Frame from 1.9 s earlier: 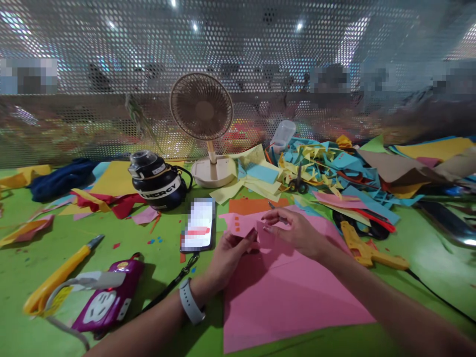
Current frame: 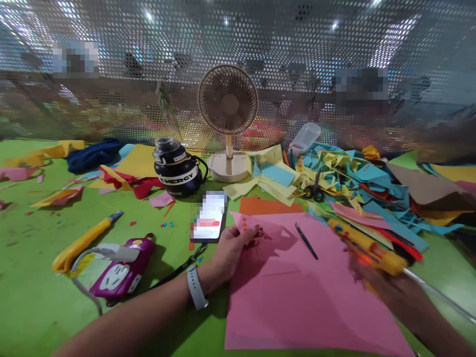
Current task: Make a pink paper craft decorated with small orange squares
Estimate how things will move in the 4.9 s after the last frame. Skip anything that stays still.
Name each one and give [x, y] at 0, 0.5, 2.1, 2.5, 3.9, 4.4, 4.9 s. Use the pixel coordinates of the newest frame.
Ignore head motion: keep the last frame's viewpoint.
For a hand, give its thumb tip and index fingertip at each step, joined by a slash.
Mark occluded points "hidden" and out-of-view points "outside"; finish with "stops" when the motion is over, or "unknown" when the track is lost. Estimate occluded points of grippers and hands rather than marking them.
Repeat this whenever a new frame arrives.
metal tweezers: [306, 241] [306, 241] [306, 241] [306, 241] [303, 235] [322, 204] [293, 191]
yellow hot glue gun: [372, 250] [299, 238] [298, 240] [304, 236] [379, 275] stops
right hand: [357, 262]/[348, 265] [300, 262]/[281, 257] [308, 264]/[285, 255] [296, 244]/[297, 247] [304, 235]/[306, 239] [311, 207]/[315, 211] [283, 188]/[282, 192]

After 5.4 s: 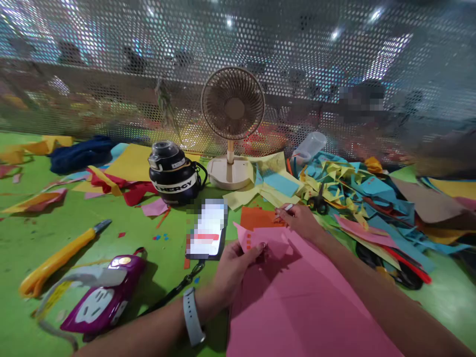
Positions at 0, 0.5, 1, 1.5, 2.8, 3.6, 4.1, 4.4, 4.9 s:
folded pink paper craft: [260, 241] [267, 244] [272, 249] [272, 249] [271, 248] [270, 243] stops
metal tweezers: [287, 209] [285, 218] [280, 225] [290, 205] [291, 205] [285, 205] stops
left hand: [267, 245]/[265, 246] [268, 249]/[262, 230] [274, 256]/[270, 249] [274, 256]/[269, 250] [272, 254]/[266, 251] [270, 250]/[264, 247] stops
right hand: [274, 211]/[278, 218] [277, 213]/[277, 222] [269, 230]/[269, 240] [286, 197]/[283, 205] [289, 198]/[284, 204] [275, 202]/[273, 205] [273, 204]/[271, 205] stops

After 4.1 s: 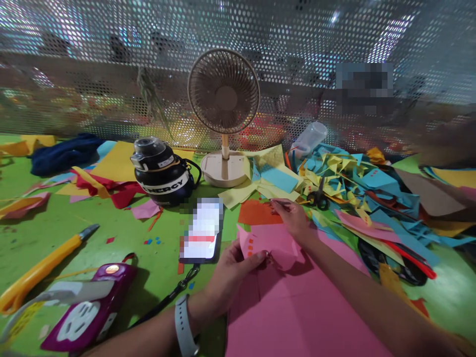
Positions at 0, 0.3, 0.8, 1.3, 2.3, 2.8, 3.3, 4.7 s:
right hand: [271, 201]/[270, 202] [271, 203]/[269, 203] [271, 204]/[269, 204] [272, 204]/[270, 204] [272, 204]/[270, 205] [272, 205]/[269, 206] [274, 204]/[270, 207] [271, 210]/[267, 212]

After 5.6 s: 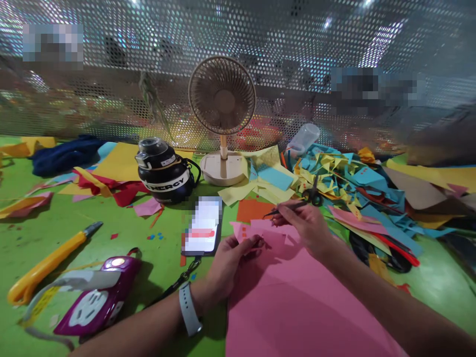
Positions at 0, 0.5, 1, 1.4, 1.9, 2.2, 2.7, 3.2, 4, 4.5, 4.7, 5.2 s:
folded pink paper craft: [255, 233] [255, 234] [255, 234] [255, 234] [255, 234] [257, 235] [257, 237] [259, 238] [259, 246] [252, 246] stops
metal tweezers: [286, 208] [290, 229] [293, 233] [291, 237] [293, 236] [296, 227] [286, 227] [286, 229] [318, 244] [328, 260] stops
yellow hot glue gun: [380, 271] [380, 271] [380, 271] [380, 271] [380, 271] [380, 271] [380, 271] [380, 271] [380, 271] [380, 271] [387, 285] [391, 292]
small orange paper square: [263, 217] [266, 232] [267, 233] [265, 236] [266, 235] hidden hidden hidden [269, 242] [263, 239] stops
left hand: [262, 238]/[259, 239] [262, 239]/[260, 239] [261, 237]/[260, 238] [262, 238]/[260, 238] [262, 238]/[260, 238] [263, 240]/[261, 240] [266, 243]/[264, 243] [268, 246]/[265, 245] [273, 259]/[268, 255] [271, 256]/[263, 250] stops
right hand: [279, 207]/[276, 211] [280, 228]/[273, 231] [283, 232]/[275, 234] [281, 237]/[272, 238] [282, 237]/[274, 238] [287, 226]/[280, 217] [274, 240]/[267, 227] [270, 240]/[266, 229] [294, 238]/[290, 232] [332, 283]/[319, 255] [385, 291]/[370, 261] [412, 312]/[392, 284]

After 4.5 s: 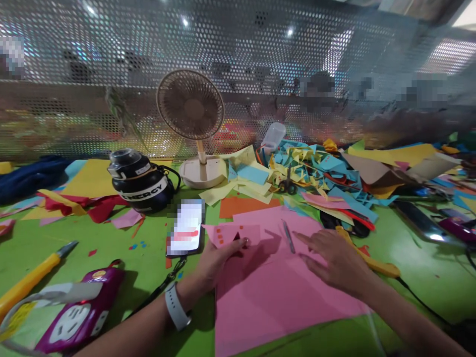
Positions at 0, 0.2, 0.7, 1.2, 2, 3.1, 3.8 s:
yellow hot glue gun: [353, 245] [352, 249] [357, 254] [292, 241] hidden [282, 241] [282, 241]
right hand: [305, 254]/[294, 234] [349, 253]/[337, 232] [371, 266]/[356, 247] [285, 256]/[277, 253] unknown

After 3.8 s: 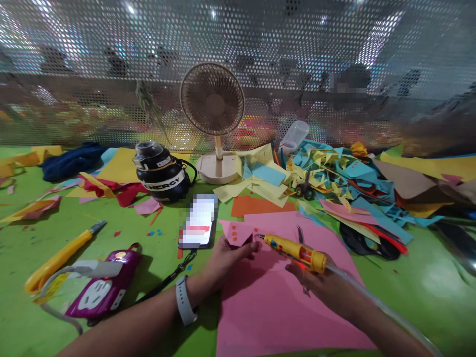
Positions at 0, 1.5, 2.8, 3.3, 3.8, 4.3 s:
metal tweezers: [301, 237] [301, 237] [280, 223] [313, 214] [326, 210] [346, 205]
yellow hot glue gun: [295, 252] [360, 262] [365, 263] stops
right hand: [287, 261]/[283, 256] [372, 275]/[362, 262] [281, 228]/[280, 222] [312, 220]/[311, 222] unknown

